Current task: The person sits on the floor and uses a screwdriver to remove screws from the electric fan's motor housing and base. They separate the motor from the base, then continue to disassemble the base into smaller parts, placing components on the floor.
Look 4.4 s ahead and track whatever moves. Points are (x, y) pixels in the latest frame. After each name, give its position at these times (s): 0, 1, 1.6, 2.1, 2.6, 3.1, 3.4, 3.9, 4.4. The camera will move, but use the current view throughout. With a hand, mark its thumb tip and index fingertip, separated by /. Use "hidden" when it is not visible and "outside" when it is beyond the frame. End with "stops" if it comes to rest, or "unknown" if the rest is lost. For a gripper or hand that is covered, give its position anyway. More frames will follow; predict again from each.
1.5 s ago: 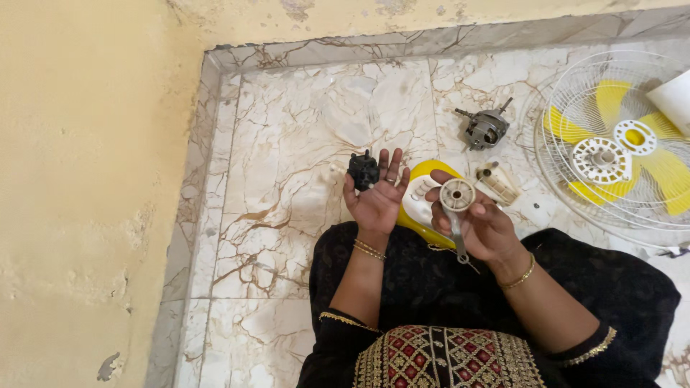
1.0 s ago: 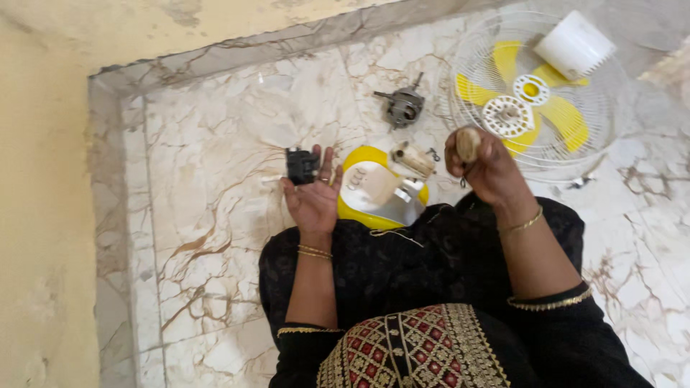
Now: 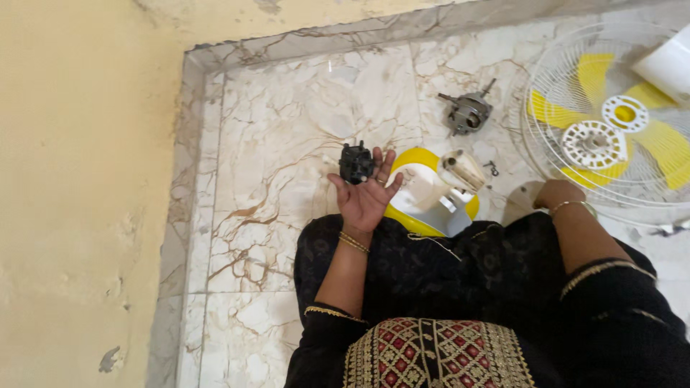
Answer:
black gearbox with white knob shaft: (356, 163) (447, 149) (431, 155) (428, 156) (441, 131) (451, 125) (455, 152) (495, 179) (472, 176)
left hand: (330, 175)/(365, 149) (430, 166)/(449, 140) (450, 182)/(421, 160) (452, 179)/(428, 162) (452, 176)/(439, 145) (442, 177)/(418, 146) (470, 191)/(436, 142) (489, 215)/(506, 181) (458, 198)/(481, 185)
right hand: (533, 207)/(545, 195) (464, 175)/(464, 163) (510, 202)/(497, 169) (474, 171)/(481, 161) (477, 151)/(485, 141) (489, 139)/(490, 126) (488, 147)/(483, 135) (488, 140)/(464, 138) (512, 153)/(468, 135)

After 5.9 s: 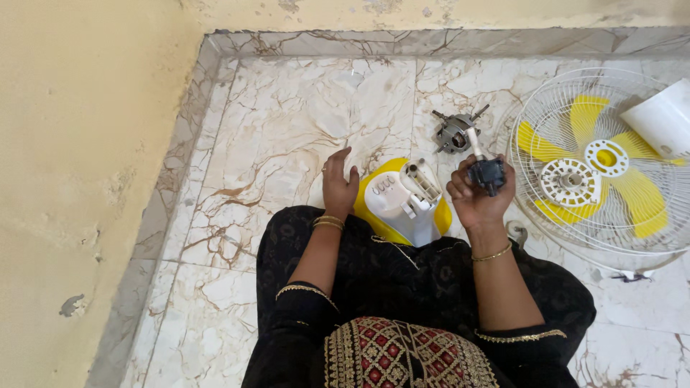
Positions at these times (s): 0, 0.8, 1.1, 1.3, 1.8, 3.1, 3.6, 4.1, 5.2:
black gearbox with white knob shaft: (486, 175) (491, 190) (474, 206) (447, 224) (400, 203) (402, 186) (407, 181) (345, 165) (362, 165)
left hand: (354, 170)/(349, 150) (366, 175)/(368, 164) (387, 183)/(386, 163) (415, 213)/(417, 182) (378, 178)/(391, 177) (367, 171)/(374, 165) (407, 193)/(382, 154) (340, 161)/(340, 162) (362, 166)/(354, 153)
right hand: (507, 160)/(474, 163) (524, 163)/(475, 186) (520, 179)/(471, 177) (475, 208)/(441, 209) (422, 208)/(406, 182) (423, 191)/(426, 182) (429, 185)/(433, 182) (445, 208)/(429, 173) (411, 227)/(406, 192)

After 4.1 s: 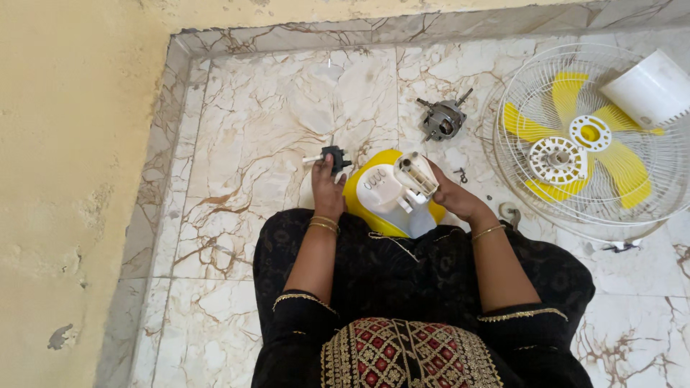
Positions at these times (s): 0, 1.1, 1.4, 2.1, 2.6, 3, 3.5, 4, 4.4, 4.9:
black gearbox with white knob shaft: (334, 160) (351, 158) (352, 158) (354, 158) (360, 164) (362, 168) (326, 195) (328, 195) (354, 178) (360, 170)
white crank wheel with metal link arm: (509, 212) (509, 212) (509, 212) (509, 212) hidden hidden hidden (521, 186) (538, 166) (454, 175)
yellow and white fan base: (392, 195) (386, 191) (391, 183) (399, 182) stops
left hand: (328, 156)/(328, 156) (351, 159)/(342, 146) (350, 159)/(344, 146) (359, 170)/(343, 152) (356, 172)/(354, 150) (349, 177)/(363, 149) (313, 191)/(336, 186) (337, 176)/(339, 191) (336, 176)/(363, 164) (348, 175)/(361, 154)
right hand: (440, 195)/(420, 160) (407, 217)/(399, 182) (405, 200)/(412, 167) (480, 187)/(486, 172) (521, 210)/(527, 210) (516, 210)/(521, 209) (510, 208)/(524, 201) (513, 192)/(528, 186) (557, 178)/(544, 163) (493, 186)/(457, 168)

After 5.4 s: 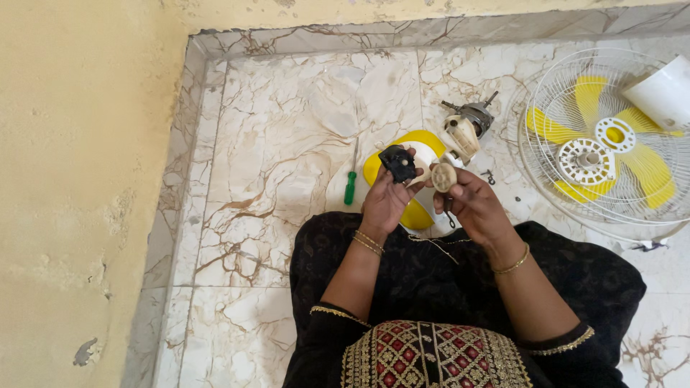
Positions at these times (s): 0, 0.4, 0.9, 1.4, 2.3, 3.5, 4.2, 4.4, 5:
black gearbox with white knob shaft: (398, 163) (405, 166) (403, 166) (405, 166) (392, 170) (393, 170) (400, 167) (395, 172) (396, 178)
white crank wheel with metal link arm: (443, 177) (429, 175) (428, 175) (433, 173) (430, 173) (431, 172) (434, 172) (426, 175) (417, 184)
small dark screw: (516, 198) (516, 198) (516, 198) (516, 198) (516, 198) hidden (542, 175) (490, 199) (428, 191)
left hand: (390, 171)/(399, 149) (399, 174)/(407, 153) (399, 176)/(404, 156) (397, 183)/(407, 159) (397, 191)/(399, 163) (399, 188)/(397, 162) (403, 188)/(406, 164) (403, 190)/(403, 167) (406, 199)/(406, 170)
right hand: (455, 187)/(437, 171) (428, 196)/(435, 160) (426, 195)/(432, 162) (425, 191)/(431, 159) (526, 212)/(537, 216) (528, 206)/(533, 204) (552, 175)/(550, 171) (502, 199)/(501, 196) (433, 193)/(429, 188)

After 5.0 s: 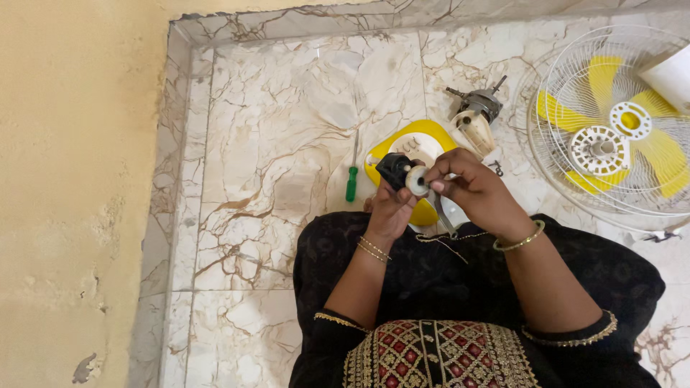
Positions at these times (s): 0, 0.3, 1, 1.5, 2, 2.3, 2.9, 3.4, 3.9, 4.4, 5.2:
black gearbox with white knob shaft: (395, 169) (396, 171) (404, 173) stops
white crank wheel with metal link arm: (418, 180) (420, 181) (427, 184) (432, 178) stops
left hand: (406, 191)/(405, 160) (410, 191)/(406, 160) (417, 191)/(409, 160) (428, 188)/(412, 165) (422, 188)/(412, 165) (420, 185)/(414, 165) (424, 185)/(416, 161) (421, 187)/(414, 165) (430, 191)/(408, 160) (431, 195)/(405, 159) (426, 191)/(407, 164)
right hand: (434, 185)/(429, 180) (436, 184)/(431, 180) (435, 188)/(437, 183) (439, 181)/(441, 175) stops

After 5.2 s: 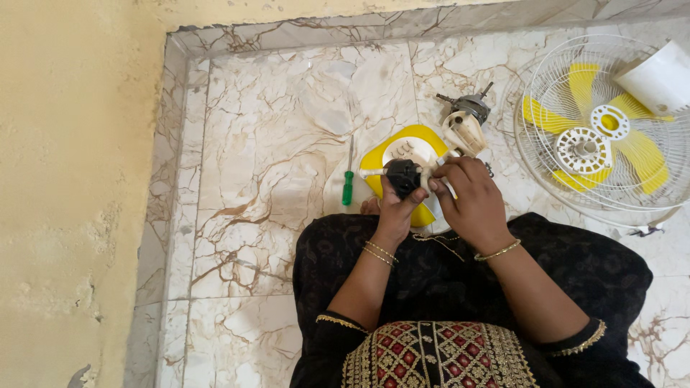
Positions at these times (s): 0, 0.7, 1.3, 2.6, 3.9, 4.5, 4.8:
black gearbox with white knob shaft: (402, 176) (403, 176) (380, 171) (305, 167) outside outside (381, 306)
white crank wheel with metal link arm: (426, 179) (429, 179) (408, 174) (327, 170) outside outside (427, 317)
green-handled screwdriver: (348, 178) (348, 178) (348, 178) (367, 151) outside outside outside
small dark screw: hidden hidden (410, 174) (327, 170) outside outside (433, 317)
left hand: (422, 191)/(403, 166) (424, 191)/(404, 165) (398, 185)/(385, 162) (309, 184)/(321, 158) outside/(437, 346) outside (396, 354)/(407, 286)
right hand: (434, 183)/(438, 177) (438, 185)/(442, 175) (444, 167)/(445, 158) (382, 161)/(382, 145) outside outside outside

